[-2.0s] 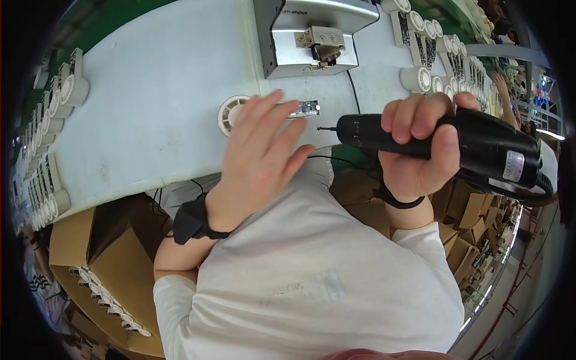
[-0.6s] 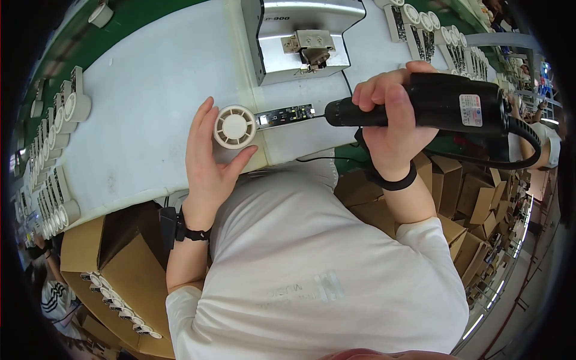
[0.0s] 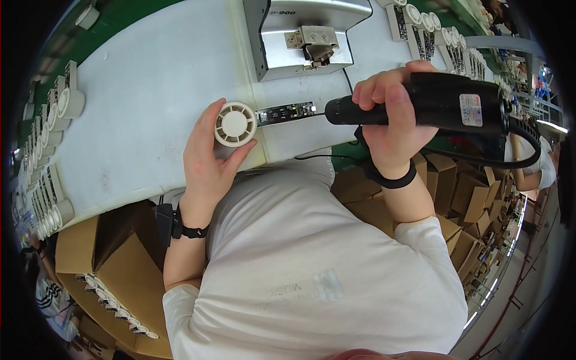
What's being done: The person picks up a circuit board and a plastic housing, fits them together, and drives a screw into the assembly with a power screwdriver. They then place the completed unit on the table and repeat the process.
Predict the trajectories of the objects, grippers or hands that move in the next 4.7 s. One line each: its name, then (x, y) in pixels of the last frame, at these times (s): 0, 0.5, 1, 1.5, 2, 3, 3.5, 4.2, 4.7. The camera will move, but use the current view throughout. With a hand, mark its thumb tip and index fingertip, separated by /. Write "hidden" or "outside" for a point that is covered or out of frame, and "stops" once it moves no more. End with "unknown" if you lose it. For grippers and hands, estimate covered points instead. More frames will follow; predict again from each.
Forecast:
black electric screwdriver: (423, 105) (421, 107) (414, 117) (449, 66) (419, 58) (365, 50) (445, 42) (422, 75) (381, 104)
right hand: (386, 84)/(408, 58) (389, 90)/(407, 59) (373, 101)/(398, 80) (409, 37)/(436, 11) (375, 40)/(402, 2) (265, 71)/(276, 27) (409, 12)/outside (409, 47)/(417, 16) (312, 97)/(341, 36)

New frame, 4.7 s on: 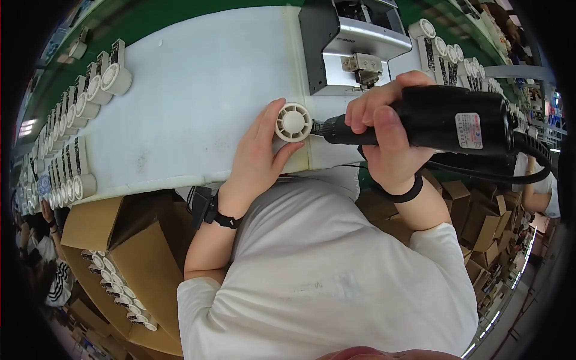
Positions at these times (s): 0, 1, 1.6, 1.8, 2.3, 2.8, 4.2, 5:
black electric screwdriver: (421, 121) (381, 125) (422, 141) (419, 147) (414, 171) (460, 194) (427, 91) (423, 78)
white fan housing with circuit board: (308, 125) (310, 123) (150, 53) (129, 63) (137, 61) stops
white fan housing with circuit board: (439, 108) (439, 108) (439, 108) (439, 108) (439, 108) (384, 136) (300, 120) (299, 122)
left hand: (297, 143)/(283, 99) (304, 142)/(294, 102) (161, 64)/(141, 61) (142, 67)/(120, 67) (417, 99)/(441, 81) (368, 142)/(379, 107) (307, 132)/(312, 111) (307, 132)/(312, 111)
right hand: (374, 111)/(396, 68) (343, 121)/(360, 94) (419, 129)/(422, 111) (414, 139)/(418, 126) (400, 168)/(415, 152) (442, 190)/(450, 163) (391, 78)/(408, 60) (382, 70)/(397, 49)

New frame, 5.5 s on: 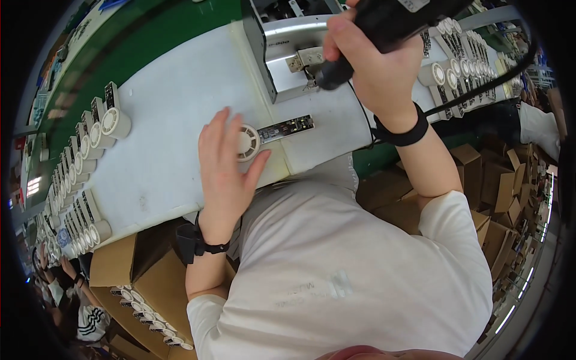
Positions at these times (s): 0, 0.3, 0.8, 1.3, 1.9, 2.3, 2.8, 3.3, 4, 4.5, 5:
black electric screwdriver: (378, 31) (407, 86) (400, 91) (395, 90) (388, 88) (399, 30) (355, 61) (328, 58) (293, 54) (278, 58) (277, 59)
left hand: (263, 149)/(243, 113) (259, 153)/(227, 120) (258, 154)/(227, 123) (257, 154)/(228, 123) (258, 152)/(228, 122) (262, 153)/(233, 119) stops
right hand: (332, 32)/(351, 5) (361, 80)/(371, 49) (352, 87)/(361, 55) (350, 88)/(361, 61) (338, 91)/(350, 54) (346, 13)/outside (266, 86)/(281, 48) (256, 92)/(259, 59) (236, 106)/(247, 67) (232, 106)/(233, 76) (232, 112)/(232, 75)

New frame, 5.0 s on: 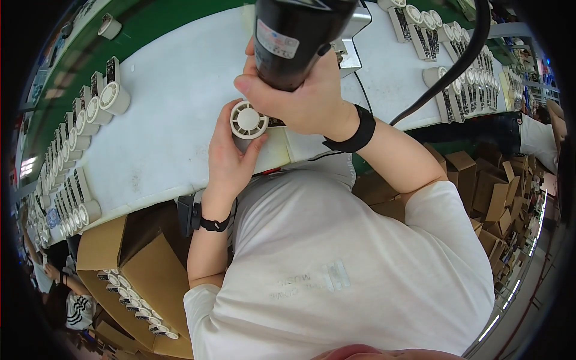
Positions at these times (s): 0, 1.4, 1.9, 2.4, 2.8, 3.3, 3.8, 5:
black electric screwdriver: (292, 40) (422, 31) (415, 59) (380, 75) (361, 76) (399, 92) (455, 142) (408, 101)
white fan housing with circuit board: (265, 121) (274, 122) (277, 121) (278, 120) (279, 119) (285, 120) (251, 143) (209, 147)
left hand: (263, 134)/(238, 100) (271, 137)/(243, 104) (271, 136)/(245, 102) (275, 135)/(247, 102) (275, 135)/(249, 104) (277, 131)/(249, 95) (251, 178)/(216, 121) (207, 167)/(142, 133)
right hand: (240, 89)/(244, 52) (363, 11)/outside (360, 55)/(381, 11) (307, 86)/(322, 40) (285, 95)/(288, 60) (373, 70)/(387, 34) (481, 130)/(476, 107) (421, 82)/(413, 61)

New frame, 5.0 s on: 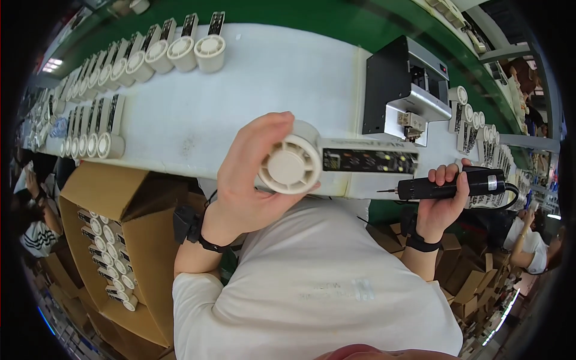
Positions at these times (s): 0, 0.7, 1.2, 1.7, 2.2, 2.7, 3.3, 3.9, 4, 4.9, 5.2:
black electric screwdriver: (450, 184) (449, 220) (442, 240) (479, 234) (477, 212) (460, 189) (472, 136) (473, 179) (471, 178) (456, 158) (456, 155)
white fan housing with circuit board: (322, 160) outside outside stops
white fan housing with circuit board: (464, 175) (464, 175) (460, 175) (363, 155) (356, 157) (356, 157) (352, 158) stops
left hand: (308, 175)/(283, 115) outside (451, 168)/(467, 159) (350, 165)/(366, 131) (407, 220)/(416, 188) (391, 214)/(400, 179) (347, 168)/(350, 134) (360, 167)/(364, 157) stops
right hand: (464, 175)/(463, 158) (445, 208)/(451, 201) (441, 234)/(446, 219) (490, 236)/(488, 207) (496, 210)/(492, 185) (471, 176)/(467, 160) (455, 118)/(469, 110) (456, 161)/(469, 146) (455, 160)/(468, 146) (426, 144)/(440, 135) (427, 143)/(440, 132)

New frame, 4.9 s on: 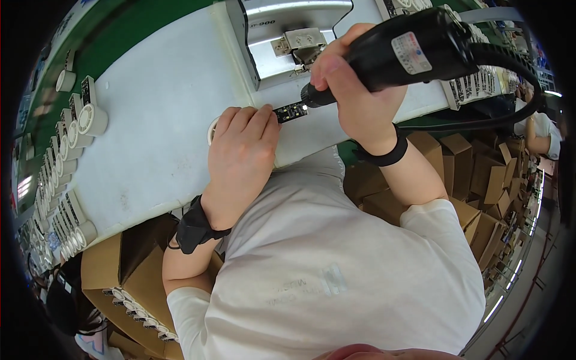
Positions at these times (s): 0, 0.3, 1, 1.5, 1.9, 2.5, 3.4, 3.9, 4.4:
black electric screwdriver: (387, 57) (382, 51) (411, 41) (409, 83) (400, 99) (411, 13) (334, 42) (314, 39) (446, 26)
left hand: (270, 131)/(272, 116) (268, 131)/(272, 114) (248, 148)/(215, 111) (247, 147)/(218, 111) (247, 146)/(217, 113) (247, 148)/(217, 112) (242, 144)/(215, 108) (242, 144)/(215, 110) (239, 142)/(210, 109)
right hand: (326, 60)/(339, 35) (325, 57)/(335, 31) (357, 30)/(371, 0) (362, 73)/(374, 40) (332, 93)/(351, 69) outside (248, 72)/(247, 29) (232, 81)/(233, 48) outside

